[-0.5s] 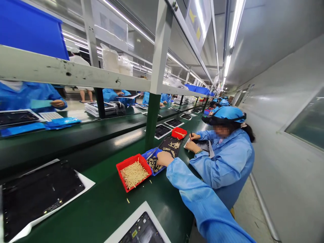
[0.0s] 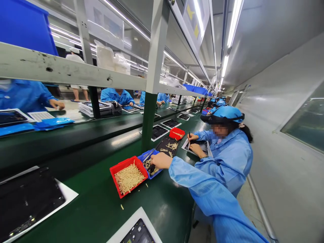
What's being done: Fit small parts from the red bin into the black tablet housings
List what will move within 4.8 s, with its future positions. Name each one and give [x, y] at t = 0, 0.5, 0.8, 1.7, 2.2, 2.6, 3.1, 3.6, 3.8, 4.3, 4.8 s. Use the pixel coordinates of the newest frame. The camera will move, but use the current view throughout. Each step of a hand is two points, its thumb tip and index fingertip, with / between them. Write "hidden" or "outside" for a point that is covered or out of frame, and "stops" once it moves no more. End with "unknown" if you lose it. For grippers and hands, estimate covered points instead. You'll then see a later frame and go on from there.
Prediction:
black tweezers: hidden hidden [156, 152] [164, 152] [157, 155] [153, 160] [147, 167] [148, 166] [150, 165] [146, 172] [149, 167]
small dark adhesive strip: hidden hidden [148, 156] [152, 155] [145, 159] [151, 157] [138, 168] [138, 169] [138, 169] [137, 171] [135, 176]
right hand: [155, 164]/[154, 165] [153, 156]/[153, 159] [150, 156]/[151, 160] [155, 158]/[158, 158] [148, 158]/[150, 162] unknown

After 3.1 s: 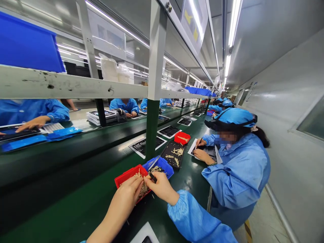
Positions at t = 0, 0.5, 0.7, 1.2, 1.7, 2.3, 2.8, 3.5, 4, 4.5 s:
black tweezers: [153, 177] [154, 175] [155, 175] [152, 182] [154, 177] [149, 190] [150, 182] [135, 224] [135, 226] [134, 235]
small dark adhesive strip: [144, 178] [143, 179] [143, 179] [143, 182] [141, 187] [139, 188] [127, 214] outside outside outside
left hand: [143, 182]/[146, 181] [140, 185]/[141, 183] [144, 184]/[143, 182] [142, 187]/[144, 184] [141, 187]/[142, 188] [143, 188]/[140, 198] [128, 219]/[126, 229] outside outside outside
right hand: [146, 179]/[147, 185] [144, 178]/[146, 185] [144, 178]/[147, 183] [144, 183]/[145, 188] [147, 177]/[150, 183] [142, 189]/[141, 190] [146, 185]/[145, 184] [113, 238]/outside [119, 233]/[118, 239] [117, 242]/outside

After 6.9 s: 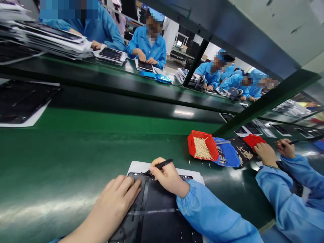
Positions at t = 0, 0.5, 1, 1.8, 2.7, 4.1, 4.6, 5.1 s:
black tweezers: [159, 166] [157, 170] [156, 171] [156, 173] [163, 167] [163, 166] [163, 168] [162, 174]
left hand: [138, 189]/[140, 182] [136, 189]/[138, 180] [133, 189]/[140, 178] [132, 188]/[140, 176] [131, 192]/[143, 182] [131, 190]/[146, 175] stops
right hand: [149, 168]/[149, 170] [147, 172]/[146, 175] [146, 173]/[145, 176] [145, 174]/[144, 177] [153, 168]/[150, 171] [155, 166]/[153, 169] [155, 167]/[152, 172] [154, 171]/[151, 175]

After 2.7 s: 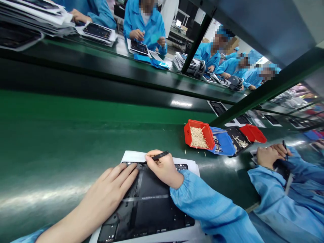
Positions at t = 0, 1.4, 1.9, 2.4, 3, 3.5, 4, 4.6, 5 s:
black tweezers: [157, 157] [158, 155] [158, 157] [156, 163] [160, 157] [161, 158] [157, 165] [162, 159] [164, 163]
small dark adhesive strip: [141, 164] [143, 164] [144, 164] [144, 164] [146, 164] stops
left hand: [124, 181]/[137, 170] [126, 179]/[140, 165] [125, 179]/[141, 165] [126, 179]/[141, 164] [127, 177]/[144, 164] [127, 178]/[144, 164] [128, 176]/[145, 164] [128, 175]/[145, 163] [129, 177]/[142, 164]
right hand: [147, 157]/[144, 160] [149, 155]/[147, 159] [149, 157]/[146, 161] [148, 160]/[145, 164] [152, 157]/[148, 160] [153, 157]/[148, 159] [150, 161]/[146, 163] [153, 157]/[150, 160] [153, 161]/[151, 166]

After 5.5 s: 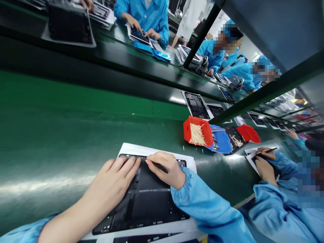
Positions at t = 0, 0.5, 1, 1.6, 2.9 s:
black tweezers: [159, 166] [163, 159] [158, 162] [159, 162] [155, 160]
left hand: [125, 171]/[140, 159] [125, 171]/[139, 159] [130, 164]/[135, 154] [132, 162]/[136, 155] [134, 156]/[136, 157]
right hand: [148, 161]/[145, 163] [153, 155]/[151, 160] [146, 160]/[144, 163] [145, 160]/[144, 163] [141, 161]/[138, 161]

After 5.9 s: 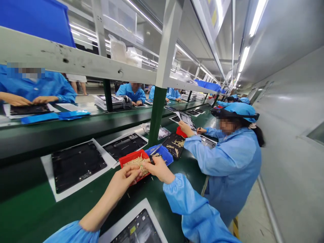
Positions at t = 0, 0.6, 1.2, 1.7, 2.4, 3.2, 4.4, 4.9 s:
black tweezers: [151, 160] [145, 172] [143, 175] [151, 164] [144, 176] [153, 165] [124, 218] [124, 211]
small dark adhesive strip: [141, 165] [139, 170] [137, 171] [136, 171] [139, 173] [146, 162] [91, 237] [95, 230]
left hand: [143, 170]/[141, 171] [141, 171]/[140, 174] [138, 171]/[135, 166] [138, 172]/[138, 174] [138, 173]/[140, 172] [144, 164]/[147, 161] unknown
right hand: [142, 163]/[146, 169] [141, 171]/[138, 171] [139, 173]/[136, 173] [143, 166]/[141, 167] [142, 174]/[137, 176] [150, 163]/[146, 164] [103, 227]/[100, 233] [105, 218]/[105, 218]

